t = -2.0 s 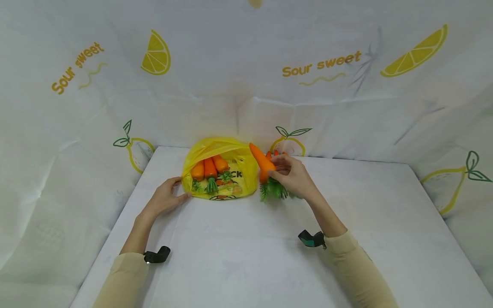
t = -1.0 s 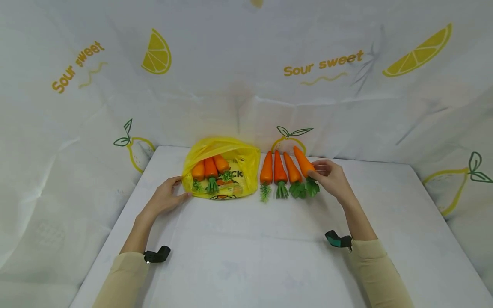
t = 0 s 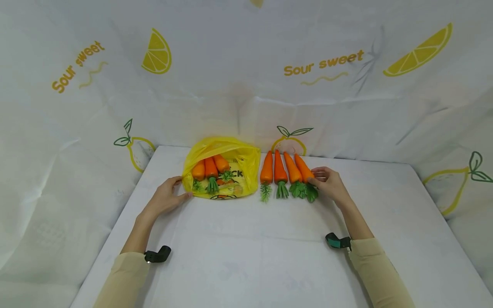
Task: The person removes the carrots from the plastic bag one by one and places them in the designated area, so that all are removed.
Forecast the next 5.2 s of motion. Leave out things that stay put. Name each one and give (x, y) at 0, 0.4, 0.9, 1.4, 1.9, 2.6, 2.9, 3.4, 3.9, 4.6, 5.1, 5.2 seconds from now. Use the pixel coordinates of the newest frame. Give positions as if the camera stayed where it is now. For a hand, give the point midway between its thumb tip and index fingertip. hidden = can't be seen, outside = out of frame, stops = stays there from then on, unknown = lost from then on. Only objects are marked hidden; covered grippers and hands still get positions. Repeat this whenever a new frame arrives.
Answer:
orange carrot with feathery leaves: (220, 162) (220, 162) (220, 162) (220, 162) (220, 162) (220, 162) (220, 162) (220, 162) (220, 162) (224, 166) (229, 169) (230, 169)
right hand: (316, 175) (316, 175) (318, 172) (315, 164) (290, 157) (252, 159) (238, 161) (228, 165) (227, 165) (232, 168) (240, 172) (241, 172)

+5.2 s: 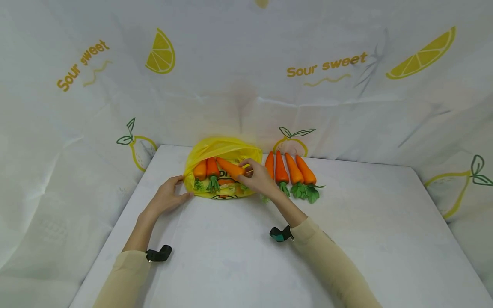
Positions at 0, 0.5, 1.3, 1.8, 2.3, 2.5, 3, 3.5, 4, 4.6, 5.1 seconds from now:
orange carrot with feathery leaves: (232, 169) (238, 169) (268, 161) (293, 156) (317, 158) (319, 161) (323, 168) (320, 171) stops
right hand: (243, 172) (251, 174) (284, 168) (310, 164) (332, 164) (334, 166) (336, 171) (333, 174) (331, 177) (332, 175) (333, 171)

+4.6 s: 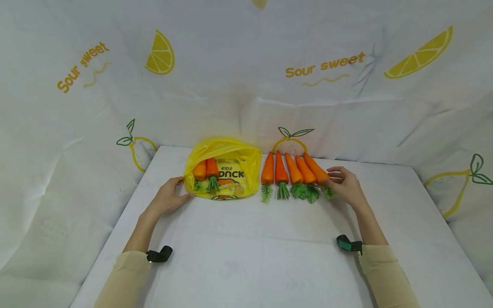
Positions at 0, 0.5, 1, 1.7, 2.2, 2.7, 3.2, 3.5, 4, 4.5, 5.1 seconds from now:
right hand: (331, 175) (332, 171) (323, 165) (293, 162) (271, 161) (247, 167) (230, 172) (225, 174) (217, 173) (216, 173) (221, 173)

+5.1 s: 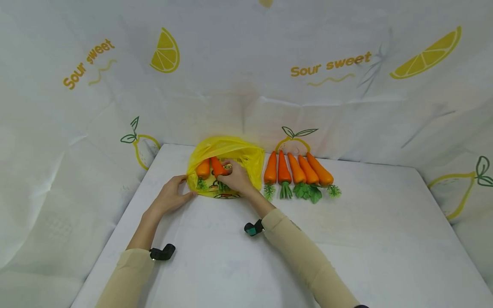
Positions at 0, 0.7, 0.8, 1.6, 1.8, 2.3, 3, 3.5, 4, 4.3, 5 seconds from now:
dark orange carrot with green stalks: (218, 168) (225, 174) (225, 175) (258, 186) (278, 195) (291, 208) (284, 213) (281, 212) (279, 205) (278, 204) (275, 202)
right hand: (224, 172) (235, 179) (237, 181) (274, 196) (293, 204) (304, 217) (297, 223) (296, 223) (291, 220) (292, 216) (280, 191)

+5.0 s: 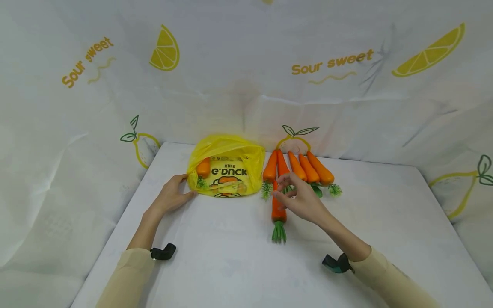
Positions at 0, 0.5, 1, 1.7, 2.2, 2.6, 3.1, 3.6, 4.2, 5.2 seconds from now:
orange carrot with feathery leaves: (204, 168) (204, 168) (204, 168) (204, 168) (203, 169) (203, 169) (210, 167) (217, 166) (228, 166) (285, 171)
right hand: (281, 191) (254, 177) (225, 168) (211, 166) (206, 170) (202, 171) (210, 172) (221, 172) (235, 171) (294, 183)

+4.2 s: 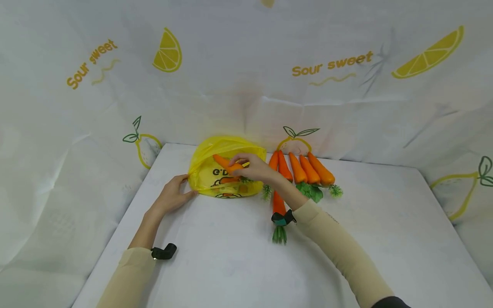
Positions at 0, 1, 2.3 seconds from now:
orange carrot with feathery leaves: (229, 166) (285, 172) hidden
right hand: (235, 171) (295, 183) unknown

